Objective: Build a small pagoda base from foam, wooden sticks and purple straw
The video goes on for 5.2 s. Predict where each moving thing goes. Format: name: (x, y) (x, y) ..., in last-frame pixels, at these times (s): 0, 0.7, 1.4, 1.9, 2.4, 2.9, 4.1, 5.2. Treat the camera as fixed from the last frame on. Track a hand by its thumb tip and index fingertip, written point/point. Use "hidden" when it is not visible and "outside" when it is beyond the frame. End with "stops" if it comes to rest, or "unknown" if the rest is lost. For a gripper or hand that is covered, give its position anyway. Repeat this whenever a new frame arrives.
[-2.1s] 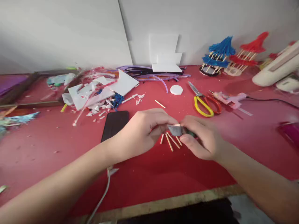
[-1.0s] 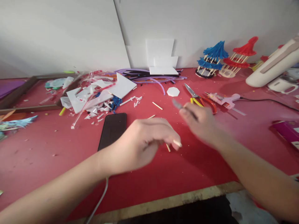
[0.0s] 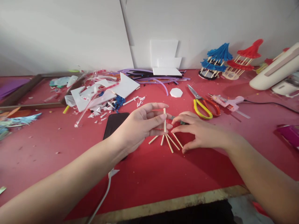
green and black utility knife: (177, 120) (177, 120) (177, 120) (177, 120) (177, 120) (183, 119) (184, 133) (183, 133)
short wooden stick: (165, 120) (174, 131) (175, 132) (173, 128) (166, 116) (167, 109) (178, 129) (178, 130)
short wooden stick: (178, 141) (176, 132) (178, 132) (180, 128) (176, 140) stops
left hand: (167, 117)/(166, 109) (180, 130)/(173, 113) (181, 133)/(172, 114) (177, 124)/(170, 113) (164, 111)/(160, 111) (169, 115)/(166, 111) (166, 138)/(183, 143) (164, 137)/(177, 146)
right hand: (182, 152)/(172, 135) (173, 154)/(175, 116) (173, 148)/(176, 118) (176, 142)/(179, 113) (181, 140)/(177, 125) (183, 123)/(190, 123) (185, 142)/(186, 142) (184, 142)/(186, 143)

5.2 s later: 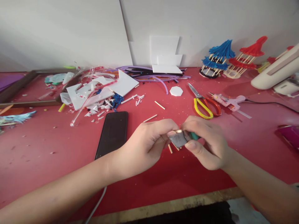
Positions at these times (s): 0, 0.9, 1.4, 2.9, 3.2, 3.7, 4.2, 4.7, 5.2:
green and black utility knife: (185, 137) (211, 111) (191, 135) (202, 132) (202, 133) (195, 147) (200, 141) (215, 151) (206, 149)
short wooden stick: (178, 131) (181, 138) (178, 129) (173, 131) (168, 125) (171, 121) (174, 121) (183, 129) (180, 134)
left hand: (163, 138)/(177, 148) (177, 144)/(181, 164) (173, 134)/(177, 137) (180, 133)/(178, 140) (182, 131)/(176, 128) (180, 126)/(176, 127) (181, 128)/(179, 126) (181, 132)/(178, 132) (173, 137)/(178, 138)
right hand: (185, 144)/(186, 144) (199, 111)/(197, 116) (184, 142)/(186, 142) (180, 132)/(183, 132) (183, 128)/(182, 129) (176, 137)/(178, 138) (178, 133)/(180, 127) (186, 132)/(184, 130) (180, 136)/(182, 136)

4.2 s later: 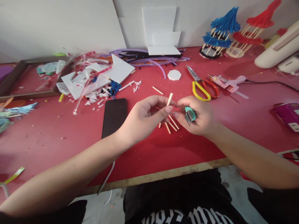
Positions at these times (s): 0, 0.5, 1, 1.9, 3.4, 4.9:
green and black utility knife: (190, 115) (198, 118) (193, 121) (180, 110) (180, 121) (180, 123)
short wooden stick: (169, 103) (177, 110) (175, 115) (169, 111) (174, 115) (175, 118)
left hand: (175, 109)/(173, 108) (176, 112)/(173, 113) (169, 118)/(174, 119) (167, 116)/(172, 114) (166, 118)/(175, 120) (170, 120)/(177, 123)
right hand: (173, 115)/(175, 109) (180, 113)/(178, 110) (175, 117)/(177, 117) (182, 113)/(180, 114) (181, 129)/(178, 123) (182, 130)/(181, 126)

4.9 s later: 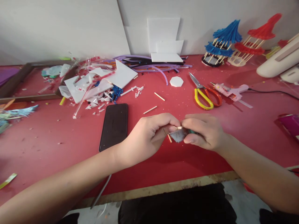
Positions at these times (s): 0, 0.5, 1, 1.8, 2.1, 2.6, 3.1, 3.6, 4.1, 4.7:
green and black utility knife: (184, 133) (182, 130) (190, 98) (185, 104) (184, 110) (174, 122) (174, 127) (174, 128) (174, 127) (175, 130)
short wooden stick: (178, 128) (177, 126) (167, 121) (155, 130) (155, 130) hidden hidden hidden hidden hidden
short wooden stick: (150, 110) (150, 110) (151, 109) (151, 108) (161, 103) (169, 117) (171, 122) (171, 122) (170, 122) (171, 125)
left hand: (172, 129)/(181, 133) (167, 127)/(177, 132) (163, 119)/(164, 122) (153, 109)/(151, 107) (156, 104)/(160, 100) (159, 119)/(169, 119) (158, 124)/(172, 125) (155, 124)/(171, 124) (158, 125)/(171, 125) (159, 124)/(170, 127)
right hand: (186, 141)/(184, 136) (183, 140)/(182, 136) (187, 100)/(189, 105) (181, 105)/(184, 108) (177, 116)/(180, 114) (175, 128)/(176, 127) (175, 133)/(177, 131) (175, 134)/(176, 133) (174, 133)/(176, 132) (174, 134)/(181, 137)

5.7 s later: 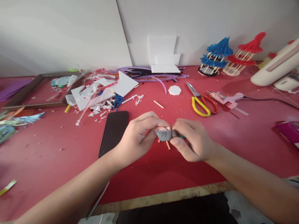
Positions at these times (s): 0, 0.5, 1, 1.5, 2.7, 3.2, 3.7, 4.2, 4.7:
green and black utility knife: (171, 134) (170, 137) (172, 138) (171, 139) (190, 138) (176, 143) (179, 126) (188, 117) (190, 114)
short wooden stick: (167, 128) (168, 132) (168, 132) (167, 133) (169, 129) (155, 120) (154, 119) (153, 129) (148, 135)
left hand: (159, 128)/(168, 134) (161, 131)/(168, 137) (156, 133)/(167, 140) (156, 133)/(166, 143) (166, 128)/(162, 124) (164, 125)/(163, 123) (159, 121)/(158, 118) (156, 127)/(156, 123) (157, 104)/(160, 107)
right hand: (170, 140)/(177, 142) (170, 143)/(181, 145) (171, 144)/(181, 147) (170, 145)/(181, 146) (175, 133)/(173, 132) (168, 154)/(169, 136) (174, 132)/(176, 127) (184, 121)/(184, 120) (185, 119)/(186, 117)

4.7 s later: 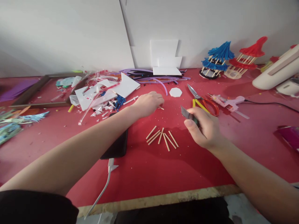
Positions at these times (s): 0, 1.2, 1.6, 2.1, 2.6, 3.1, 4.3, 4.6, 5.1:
green and black utility knife: (191, 116) (170, 137) (167, 140) (166, 143) (166, 143) (174, 126) (165, 147) (166, 144) (179, 135)
short wooden stick: (161, 108) (158, 133) (161, 134) (160, 137) (159, 138) (158, 151) (159, 138) (158, 138) (148, 128)
left hand: (158, 106)/(161, 109) (156, 136)/(162, 137) (148, 138)/(162, 137) (154, 138)/(164, 138) (156, 139)/(164, 138) (161, 144)/(167, 155) (160, 138)/(163, 141) (157, 138)/(162, 143) (154, 125)/(150, 124)
right hand: (186, 121)/(186, 120) (169, 143)/(172, 140) (166, 146)/(173, 144) (165, 149)/(174, 147) (165, 149)/(174, 147) (174, 128)/(184, 135) (165, 150)/(175, 150) (167, 143)/(176, 144) (163, 144)/(171, 133)

